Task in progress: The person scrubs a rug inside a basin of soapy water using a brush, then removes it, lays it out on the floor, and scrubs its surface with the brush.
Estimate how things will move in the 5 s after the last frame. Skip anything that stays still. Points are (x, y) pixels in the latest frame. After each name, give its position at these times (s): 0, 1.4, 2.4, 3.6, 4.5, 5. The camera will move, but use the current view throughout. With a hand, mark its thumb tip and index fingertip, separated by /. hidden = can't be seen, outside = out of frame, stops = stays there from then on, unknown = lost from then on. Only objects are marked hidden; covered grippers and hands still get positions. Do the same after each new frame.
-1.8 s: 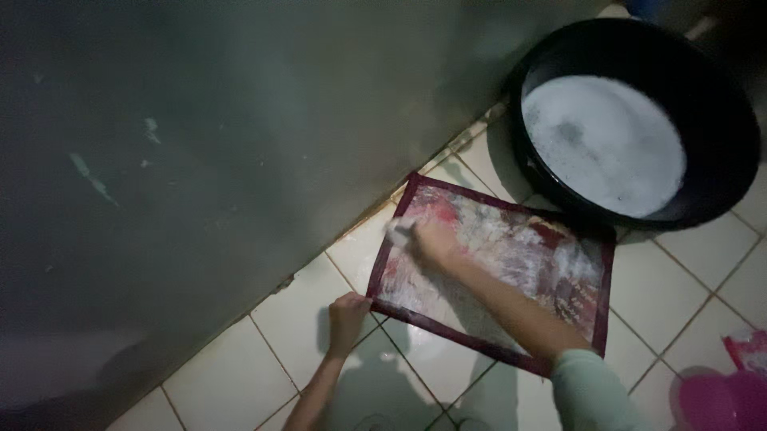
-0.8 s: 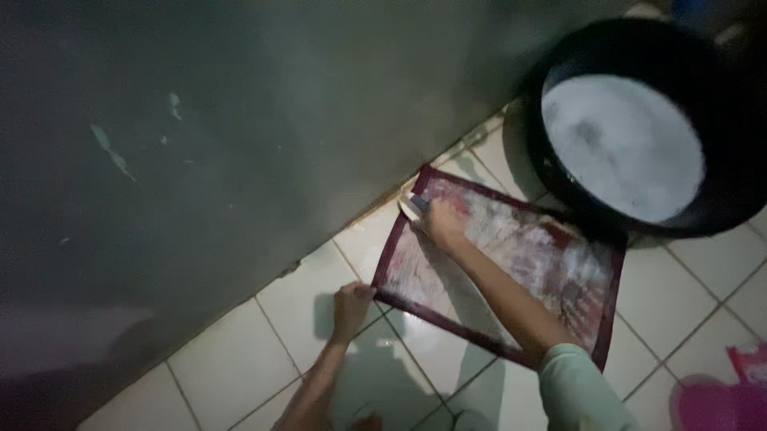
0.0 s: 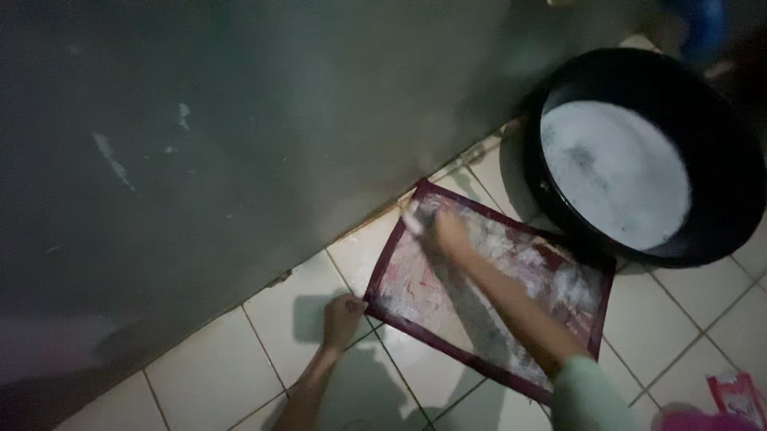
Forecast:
white scrub brush with dark handle: (418, 221) (423, 200) (388, 284) (430, 201) (437, 209) (470, 239)
right hand: (418, 235)/(433, 221) (423, 219)/(439, 210) (403, 288)/(406, 284) (430, 218)/(446, 209) (438, 226)/(456, 217) (469, 253)/(481, 250)

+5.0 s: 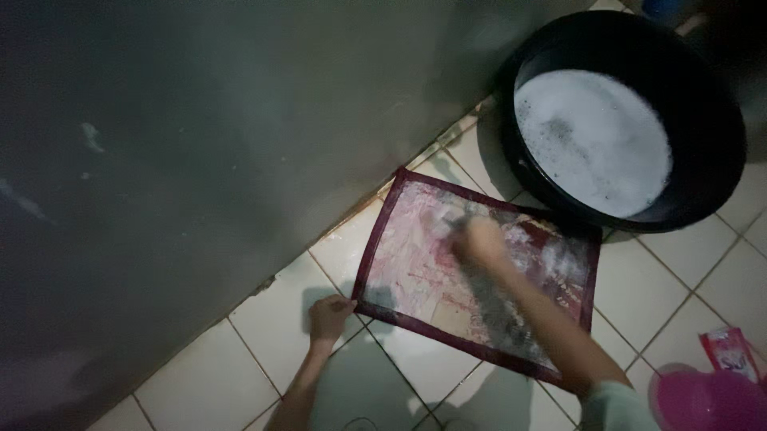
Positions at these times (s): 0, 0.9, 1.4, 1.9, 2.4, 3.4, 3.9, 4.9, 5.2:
white scrub brush with dark handle: (453, 226) (442, 188) (382, 270) (376, 253) (409, 183) (411, 233) (442, 202) (455, 215) (445, 301)
left hand: (354, 302)/(350, 305) (355, 298)/(351, 301) (352, 299)/(346, 302) (349, 299)/(347, 300) (351, 303)/(345, 305) (355, 303)/(350, 306) (354, 304)/(348, 309) (355, 305)/(347, 308) (382, 301)/(384, 281)
right hand: (453, 241)/(464, 237) (440, 204)/(456, 194) (390, 286)/(401, 273) (384, 270)/(398, 260) (405, 202)/(425, 194) (412, 251)/(424, 240) (440, 219)/(461, 216) (457, 230)/(473, 224) (449, 317)/(458, 297)

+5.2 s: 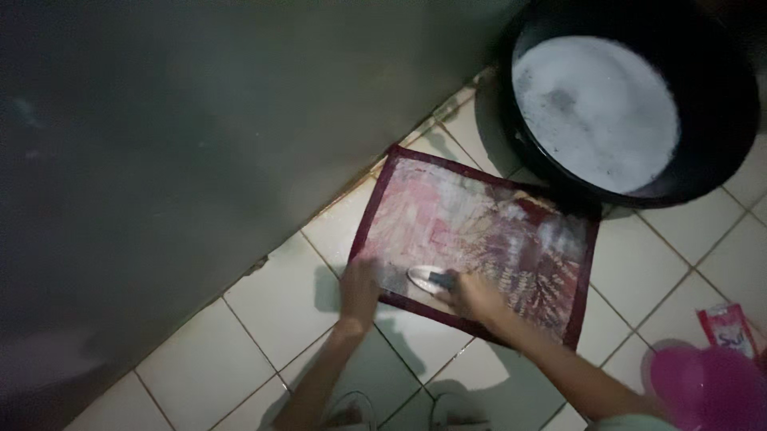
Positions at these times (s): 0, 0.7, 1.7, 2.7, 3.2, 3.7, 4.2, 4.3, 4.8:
white scrub brush with dark handle: (433, 280) (463, 290) (487, 317) (536, 326) (585, 259) (548, 308) (440, 294) (467, 304) (484, 308)
left hand: (372, 280)/(373, 261) (425, 284)/(420, 248) (428, 288)/(422, 248) (445, 303)/(416, 249) (443, 300)/(418, 248) (444, 299)/(424, 248) (404, 283)/(394, 247) stops
right hand: (437, 296)/(446, 276) (465, 301)/(483, 293) (491, 333)/(506, 313) (530, 341)/(554, 337) (571, 268)/(594, 270) (547, 328)/(571, 312) (444, 313)/(455, 291) (472, 321)/(481, 295) (487, 326)/(498, 305)

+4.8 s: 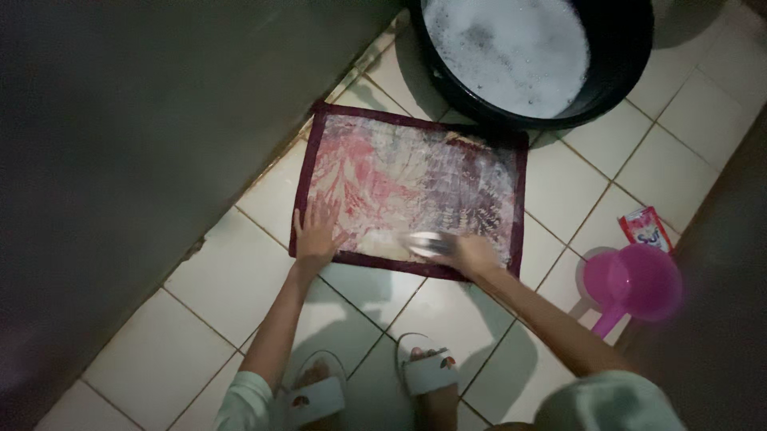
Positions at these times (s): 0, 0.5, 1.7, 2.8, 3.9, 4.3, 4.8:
white scrub brush with dark handle: (431, 244) (471, 257) (479, 210) (436, 200) (377, 233) (512, 187) (414, 248)
right hand: (436, 260)/(444, 239) (473, 271)/(480, 242) (475, 225)/(489, 206) (433, 215)/(446, 198) (384, 247)/(396, 232) (501, 205)/(524, 207) (413, 265)/(428, 253)

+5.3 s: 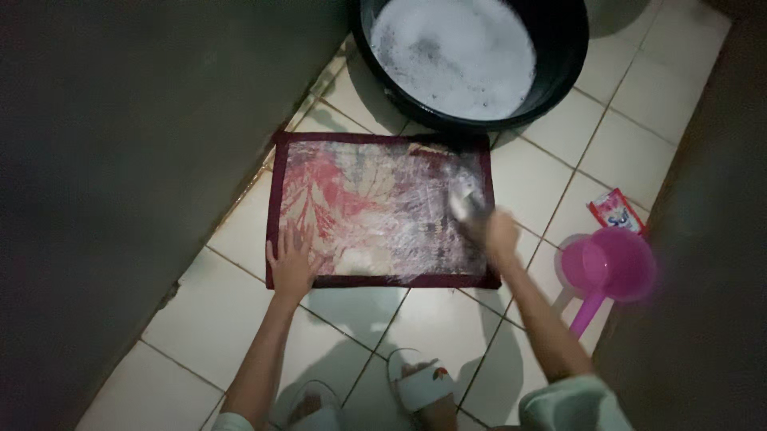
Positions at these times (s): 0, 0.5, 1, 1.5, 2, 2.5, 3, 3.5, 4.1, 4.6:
white scrub brush with dark handle: (467, 210) (466, 251) (381, 266) (430, 250) (480, 241) (488, 247) (432, 257) (423, 263) (489, 225) (468, 251)
left hand: (324, 258)/(310, 225) (323, 255)/(308, 223) (323, 252)/(308, 222) (358, 257)/(352, 225) (389, 256)/(378, 217) (387, 246)/(371, 203) (379, 249)/(364, 206) (391, 264)/(382, 225) (406, 286)/(412, 266) (399, 276)/(403, 268)
right hand: (466, 219)/(483, 221) (464, 268)/(483, 271) (383, 281)/(395, 264) (430, 270)/(446, 264) (473, 255)/(496, 258) (474, 264)/(490, 259) (432, 276)/(449, 281) (441, 282)/(449, 285) (481, 241)/(503, 238) (463, 273)/(486, 274)

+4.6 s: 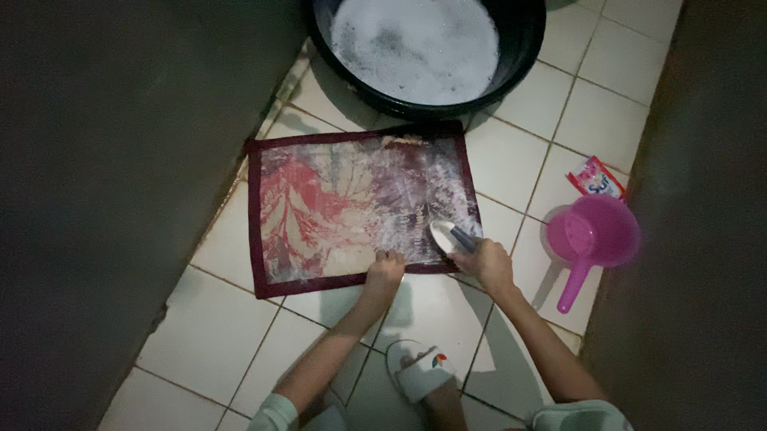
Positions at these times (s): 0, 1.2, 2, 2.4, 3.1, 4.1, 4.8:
white scrub brush with dark handle: (453, 238) (411, 236) (424, 197) (458, 185) (463, 167) (465, 238) (462, 198)
left hand: (390, 271)/(393, 262) (390, 278)/(374, 226) (381, 269)/(370, 219) (383, 269)/(370, 219) (392, 254)/(383, 208) (429, 229)/(403, 179) (423, 210)/(399, 156)
right hand: (451, 260)/(473, 259) (413, 255)/(435, 247) (430, 212)/(451, 209) (459, 201)/(473, 202) (458, 185)/(476, 184) (463, 255)/(473, 251) (463, 216)/(469, 215)

